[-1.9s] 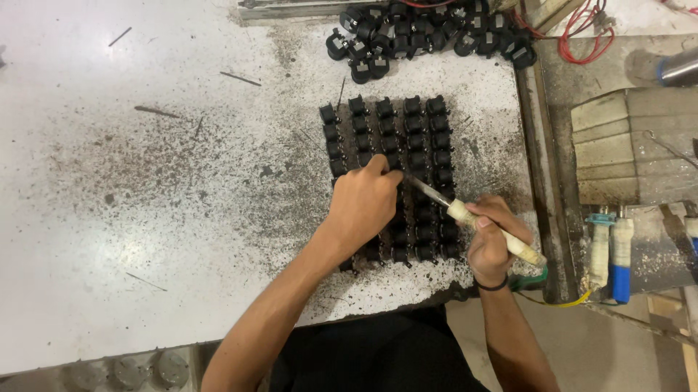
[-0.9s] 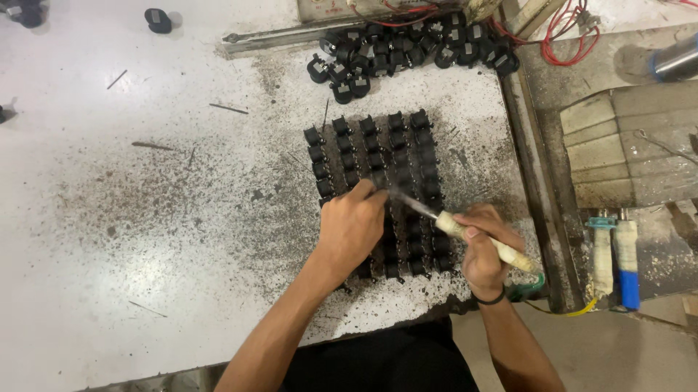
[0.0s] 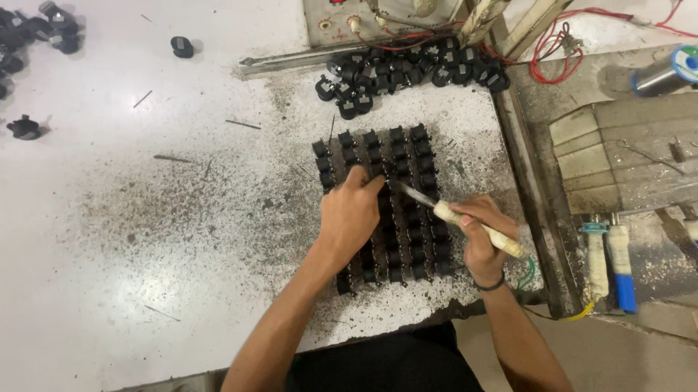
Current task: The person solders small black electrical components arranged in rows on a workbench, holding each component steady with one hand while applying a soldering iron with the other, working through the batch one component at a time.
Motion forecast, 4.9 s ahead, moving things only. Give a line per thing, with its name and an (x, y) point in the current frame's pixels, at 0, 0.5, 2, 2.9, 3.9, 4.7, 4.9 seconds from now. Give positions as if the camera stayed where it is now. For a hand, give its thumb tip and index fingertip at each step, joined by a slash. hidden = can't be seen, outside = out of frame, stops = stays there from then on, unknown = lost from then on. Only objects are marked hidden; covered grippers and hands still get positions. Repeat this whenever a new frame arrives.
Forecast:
cream-handled soldering iron with green cord: (454, 216) (454, 210) (449, 196) (453, 192) (449, 173) (444, 174) (443, 176)
thin strand of solder wire: hidden hidden (309, 315) (307, 320) (305, 297) (298, 322) (302, 318)
left hand: (374, 186)/(386, 172) (379, 188)/(379, 190) (371, 178)/(382, 167) (376, 175)/(375, 178) (372, 99)/(376, 84) (375, 153)/(381, 147) (374, 156)/(378, 154)
right hand: (463, 211)/(454, 197) (466, 196)/(451, 188) (456, 185)/(444, 173) (464, 172)/(450, 165) (453, 147)/(440, 138) (450, 154)/(436, 148) (450, 155)/(436, 149)

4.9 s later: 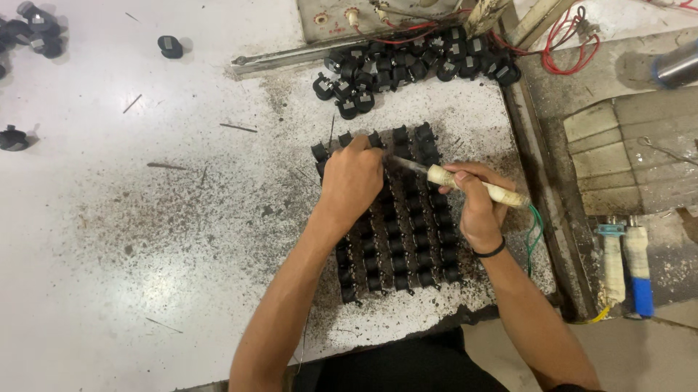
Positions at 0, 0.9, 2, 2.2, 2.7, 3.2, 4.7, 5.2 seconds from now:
cream-handled soldering iron with green cord: (450, 179) (454, 176) (449, 158) (450, 160) (447, 159) (475, 158) (663, 242) (663, 242)
blue-handled soldering iron with yellow cord: hidden hidden hidden hidden hidden outside outside (513, 271)
thin strand of solder wire: (306, 327) (309, 327) (309, 327) (309, 329) (311, 319) (314, 312) hidden hidden
left hand: (377, 156)/(381, 154) (382, 147)/(377, 148) (376, 130)/(380, 132) (376, 134)/(376, 137) (375, 130)/(382, 126) (377, 122)/(375, 123) (482, 329)/(491, 326) (507, 271)/(514, 269)
right hand: (458, 156)/(442, 150) (460, 155)/(446, 146) (456, 130)/(438, 123) (454, 132)/(437, 124) (454, 130)/(439, 121) (492, 134)/(478, 124) outside (472, 324)/(483, 321)

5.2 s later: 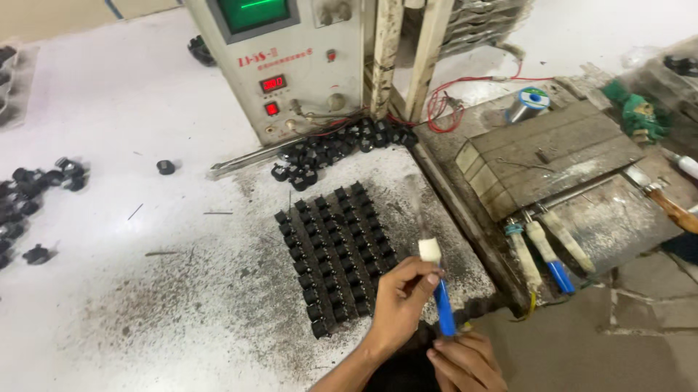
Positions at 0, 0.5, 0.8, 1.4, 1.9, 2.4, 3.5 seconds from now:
blue-handled soldering iron with yellow cord: (435, 272) (460, 266) (424, 179) (412, 201) (411, 195) (412, 195) (418, 205)
left hand: (440, 279)/(446, 277) (450, 283)/(459, 278) (322, 189)/(331, 184) (340, 199)/(343, 194) (342, 198)/(344, 199) (343, 200)/(342, 203) (342, 207)/(345, 201)
right hand: (433, 339)/(438, 331) (461, 265)/(450, 220) (412, 158)/(394, 158) (392, 206)/(386, 192) (394, 193)/(388, 185) (393, 194)/(386, 185) (400, 207)/(391, 194)

